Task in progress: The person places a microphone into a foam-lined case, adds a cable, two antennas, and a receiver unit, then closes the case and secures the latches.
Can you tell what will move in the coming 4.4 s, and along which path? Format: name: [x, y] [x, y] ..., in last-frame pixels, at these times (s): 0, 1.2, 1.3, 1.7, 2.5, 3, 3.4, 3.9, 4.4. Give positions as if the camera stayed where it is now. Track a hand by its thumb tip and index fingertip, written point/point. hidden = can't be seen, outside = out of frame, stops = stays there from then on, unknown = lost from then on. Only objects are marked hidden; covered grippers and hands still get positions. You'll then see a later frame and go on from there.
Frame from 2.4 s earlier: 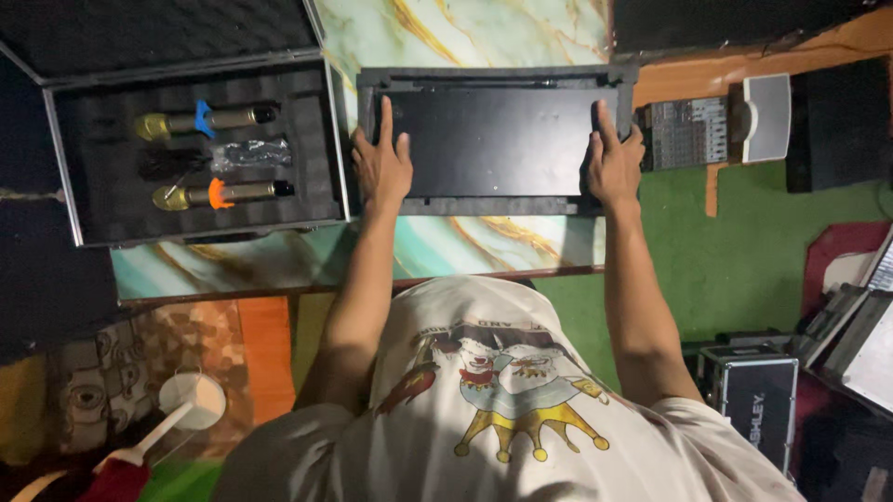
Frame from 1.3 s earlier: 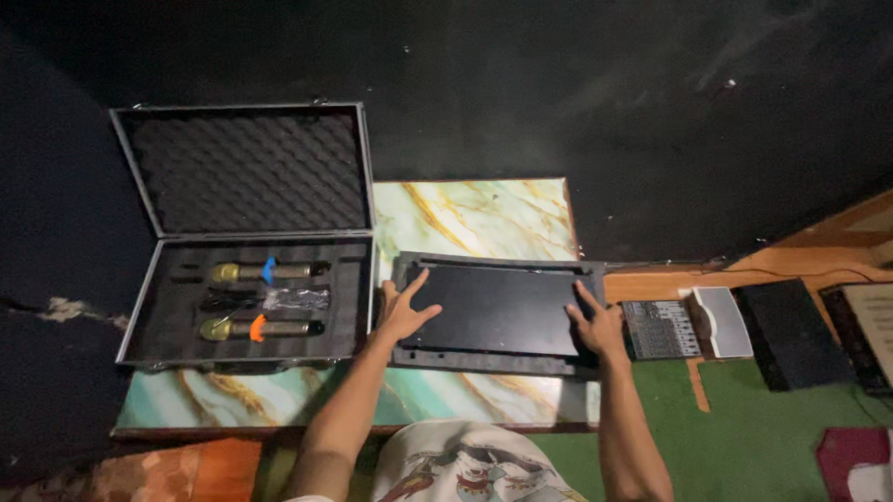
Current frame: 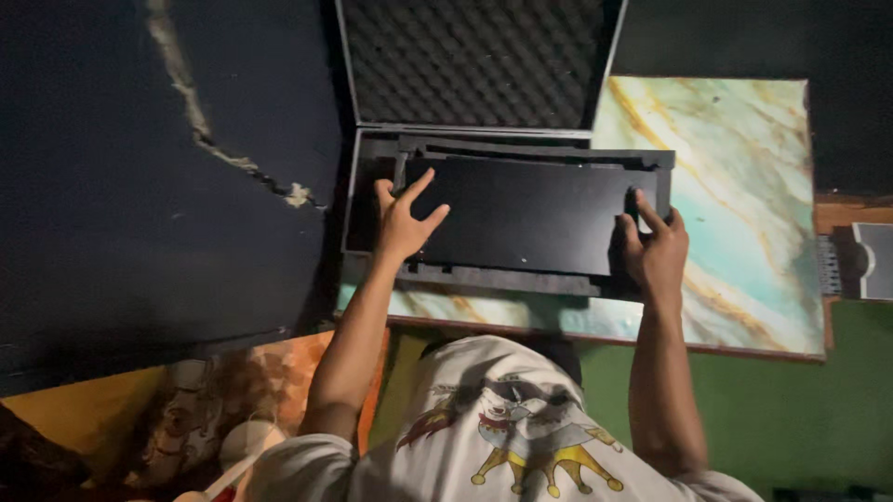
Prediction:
black receiver unit in foam tray: [527, 218] [465, 191] [461, 191] [463, 191] [463, 191] [463, 189] [456, 184] [456, 179] [454, 174]
left hand: [445, 211]/[429, 172] [395, 185]/[382, 156] [396, 186]/[383, 158] [384, 176]/[374, 161] [458, 204]/[448, 169] [437, 200]/[432, 165] [428, 182]/[413, 140] stops
right hand: [623, 216]/[638, 191] [549, 194]/[560, 171] [549, 196]/[560, 171] [546, 199]/[558, 172] [543, 208]/[558, 179] [529, 200]/[550, 173] [480, 184]/[491, 145] [466, 188]/[480, 150] [464, 182]/[480, 145]

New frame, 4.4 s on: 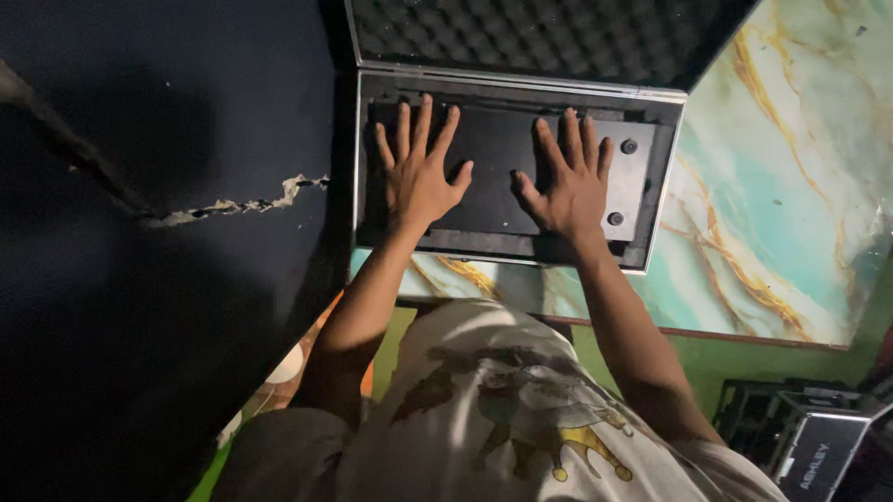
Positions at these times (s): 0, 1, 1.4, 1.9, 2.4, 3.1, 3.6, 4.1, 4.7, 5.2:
black receiver unit in foam tray: [505, 170] [591, 345] [550, 369] [494, 365] [531, 474] stops
black Shure foam-lined case: [519, 117] [519, 117] [519, 117] [519, 117] [519, 117] [534, 87] [540, 121] [536, 135] [531, 154] [532, 150]
left hand: [469, 165]/[454, 106] [469, 167]/[455, 114] [469, 165]/[453, 114] [465, 163]/[450, 116] outside outside [371, 27]/outside [386, 130]/[370, 89] [391, 179]/[382, 162] [426, 211]/[373, 180]
right hand: [516, 176]/[542, 123] [523, 180]/[546, 129] [521, 180]/[544, 129] [522, 180]/[543, 131] outside outside [817, 20]/outside [746, 140]/[790, 105] [700, 208]/[745, 184] [648, 224]/[728, 187]

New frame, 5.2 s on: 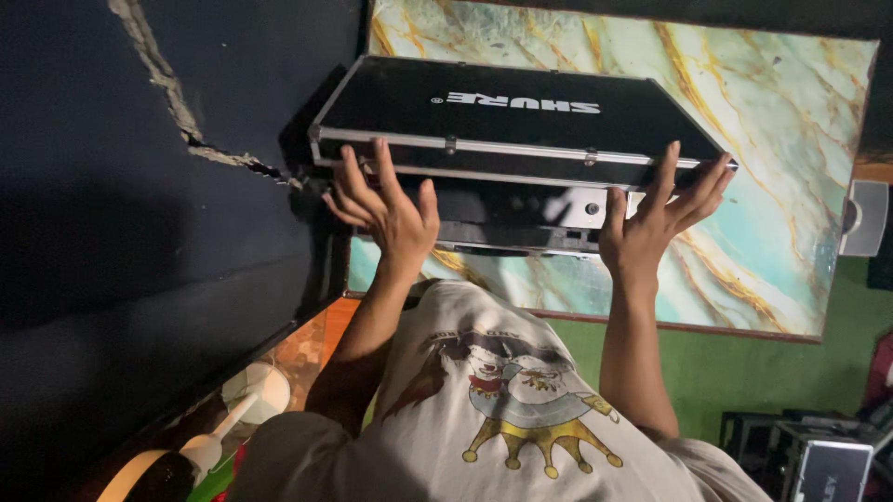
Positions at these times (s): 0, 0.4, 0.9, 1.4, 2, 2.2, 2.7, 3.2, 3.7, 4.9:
black Shure foam-lined case: [513, 139] [508, 146] [507, 154] [506, 168] [507, 187] [504, 182] [498, 186] [499, 182] [504, 168] [501, 168]
left hand: [424, 176]/[379, 143] [428, 206]/[402, 176] [428, 220]/[409, 199] [427, 232]/[415, 213] [425, 236]/[417, 218] [419, 234]/[413, 212] [396, 247]/[410, 221] [375, 237]/[351, 208] [362, 221]/[346, 198] [403, 220]/[398, 233]
right hand: [614, 185]/[673, 146] [597, 216]/[666, 191] [584, 234]/[626, 209] [577, 239]/[614, 217] [577, 253]/[592, 231] [577, 255]/[589, 231] [560, 272]/[575, 246] [583, 266]/[627, 244] [626, 240]/[647, 230] [593, 248]/[590, 242]

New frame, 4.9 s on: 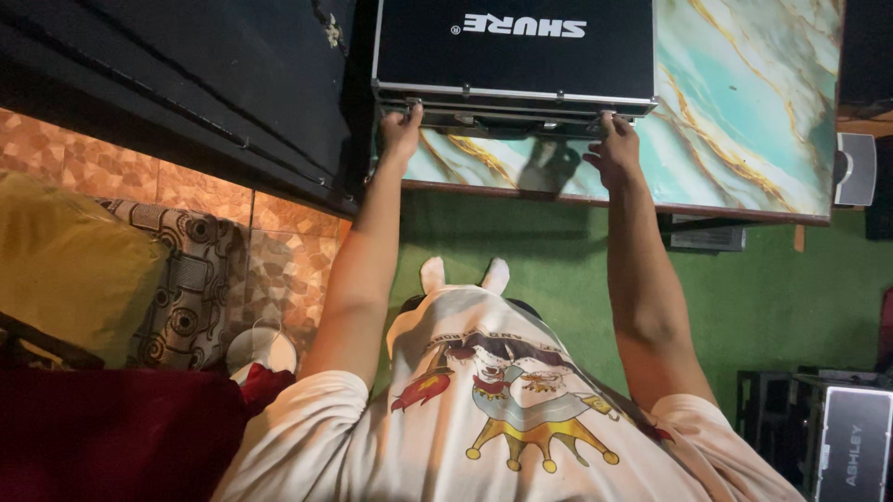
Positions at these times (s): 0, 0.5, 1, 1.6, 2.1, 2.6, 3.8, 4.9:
black Shure foam-lined case: [516, 47] [514, 52] [515, 52] [515, 50] [516, 49] [516, 38] [517, 43] [517, 26]
left hand: [423, 104]/[418, 124] [419, 104]/[418, 118] [421, 110]/[415, 124] [415, 124]/[413, 128] [431, 136]/[417, 115] [432, 115]/[425, 105] [424, 117]/[416, 66] [420, 108]/[414, 63]
right hand: [607, 113]/[603, 117] [611, 116]/[601, 131] [600, 130]/[598, 146] [588, 141]/[586, 142] [599, 142]/[599, 131] [595, 124]/[595, 111] [594, 115]/[623, 81] [598, 103]/[623, 68]

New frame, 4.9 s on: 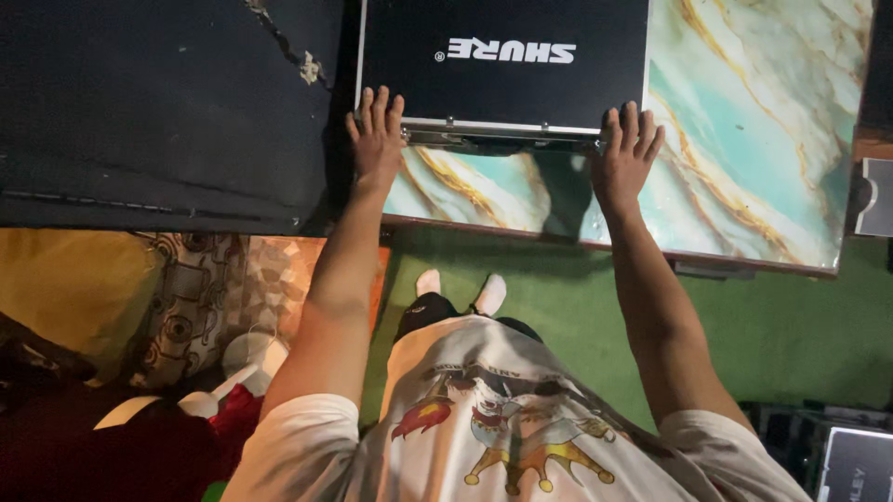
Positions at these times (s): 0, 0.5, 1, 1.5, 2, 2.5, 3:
black Shure foam-lined case: [504, 61] [503, 35] outside outside outside outside outside
left hand: [404, 140]/[396, 96] [406, 110]/[397, 65] [398, 57]/[392, 14] [387, 30]/outside [439, 22]/outside [472, 10]/outside [472, 4]/outside
right hand: [588, 144]/[613, 111] [590, 112]/[615, 80] [578, 73]/[606, 26] [571, 58]/[596, 11] [533, 35]/outside outside [501, 12]/outside

